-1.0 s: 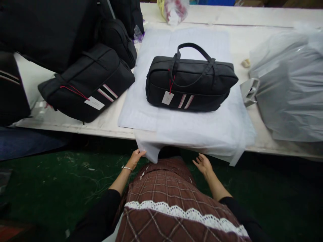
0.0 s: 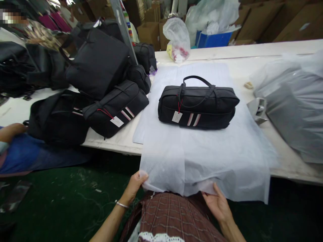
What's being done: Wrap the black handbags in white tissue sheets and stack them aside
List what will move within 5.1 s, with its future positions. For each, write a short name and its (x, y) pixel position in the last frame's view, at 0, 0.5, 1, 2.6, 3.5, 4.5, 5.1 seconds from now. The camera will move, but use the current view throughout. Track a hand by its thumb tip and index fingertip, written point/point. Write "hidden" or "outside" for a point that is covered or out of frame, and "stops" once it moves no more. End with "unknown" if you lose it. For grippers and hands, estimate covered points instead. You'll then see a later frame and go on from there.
white tissue sheet: (199, 145) (191, 146) (190, 143) (205, 144) (201, 110) (205, 92) (196, 93)
left hand: (149, 175)/(148, 175) (146, 130)/(147, 129) (158, 110)/(162, 111) (151, 159)/(146, 157) (145, 91)/(146, 90) (182, 80)/(184, 72) (181, 80)/(181, 82)
right hand: (213, 183)/(213, 180) (217, 186)/(215, 186) (231, 193)/(227, 193) (242, 196)/(240, 192) (279, 91)/(280, 88) (197, 81)/(194, 75) (196, 72)/(197, 77)

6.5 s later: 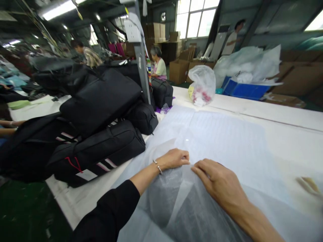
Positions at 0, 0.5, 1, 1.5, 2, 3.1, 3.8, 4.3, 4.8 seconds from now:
black handbag with striped trim and tag: (202, 210) (195, 198) (194, 196) (195, 196) (203, 214) (211, 213) (208, 219) (212, 221) (213, 213)
white tissue sheet: (197, 202) (191, 192) (191, 192) (190, 191) (198, 208) (212, 204) (229, 221) (225, 218) (205, 206)
left hand: (188, 162)/(188, 162) (187, 163)/(187, 162) (160, 148)/(160, 136) (142, 154)/(142, 159) (147, 148)/(146, 143) (204, 186)/(203, 174) (198, 184)/(200, 173) (203, 184)/(201, 173) (207, 187)/(202, 175)
right hand: (196, 167)/(197, 172) (190, 167)/(194, 173) (190, 169)/(194, 174) (190, 169)/(194, 174) (190, 169)/(194, 174) (241, 205)/(231, 188) outside unknown

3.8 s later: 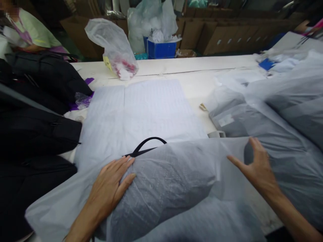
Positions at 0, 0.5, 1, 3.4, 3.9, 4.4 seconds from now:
black handbag with striped trim and tag: (156, 188) (157, 193) (141, 196) hidden hidden (134, 162)
white tissue sheet: (164, 183) (160, 186) (140, 195) (124, 153) (125, 154) (110, 149)

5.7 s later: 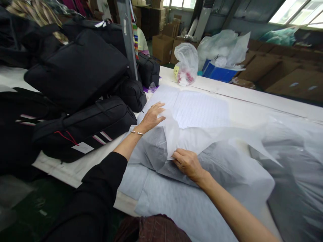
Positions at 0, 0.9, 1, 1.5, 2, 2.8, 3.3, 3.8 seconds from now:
white tissue sheet: (199, 149) (197, 148) (196, 150) (196, 148) (195, 149) (196, 151) (189, 149) (193, 152)
left hand: (165, 117)/(167, 109) (166, 137)/(165, 138) (169, 146)/(168, 145) (169, 150)/(170, 147) (173, 143)/(175, 142) (177, 153)/(176, 140) (174, 156)/(179, 139) (174, 156)/(180, 140)
right hand: (174, 156)/(175, 160) (174, 156)/(172, 158) (174, 157)/(171, 157) (188, 155)/(183, 154) (176, 162)/(176, 166) (176, 165)/(172, 164) (249, 167)/(244, 154) (262, 181)/(252, 179)

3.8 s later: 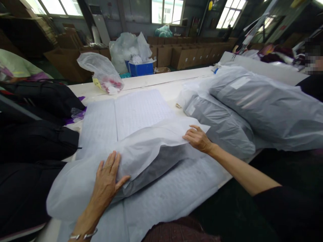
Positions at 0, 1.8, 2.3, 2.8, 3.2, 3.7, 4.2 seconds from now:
black handbag with striped trim and tag: (141, 163) (155, 156) (153, 161) (149, 165) (144, 171) (142, 174) (144, 172)
white tissue sheet: (139, 155) (148, 149) (151, 151) (144, 157) (137, 164) (136, 164) (140, 164)
small piece of clear tape: hidden (200, 138) (193, 160) (120, 190) (122, 187) (126, 183) (129, 186)
left hand: (127, 172)/(120, 155) (127, 173)/(120, 155) (130, 180)/(122, 156) (126, 180)/(122, 157) (123, 180)/(121, 158) (119, 182)/(121, 158) (126, 178)/(121, 158)
right hand: (187, 135)/(184, 138) (202, 142)/(204, 145) (195, 160)/(194, 155) (119, 190)/(129, 184) (121, 184)/(129, 182) (124, 182)/(133, 187) (127, 188)/(136, 190)

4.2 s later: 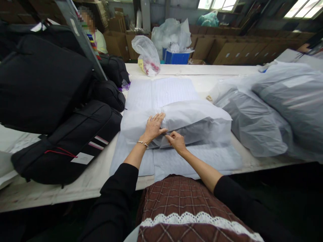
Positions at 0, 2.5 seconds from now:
black handbag with striped trim and tag: (179, 129) (201, 112)
white tissue sheet: (178, 122) (201, 106)
left hand: (165, 128)/(165, 115) (208, 115)/(214, 113)

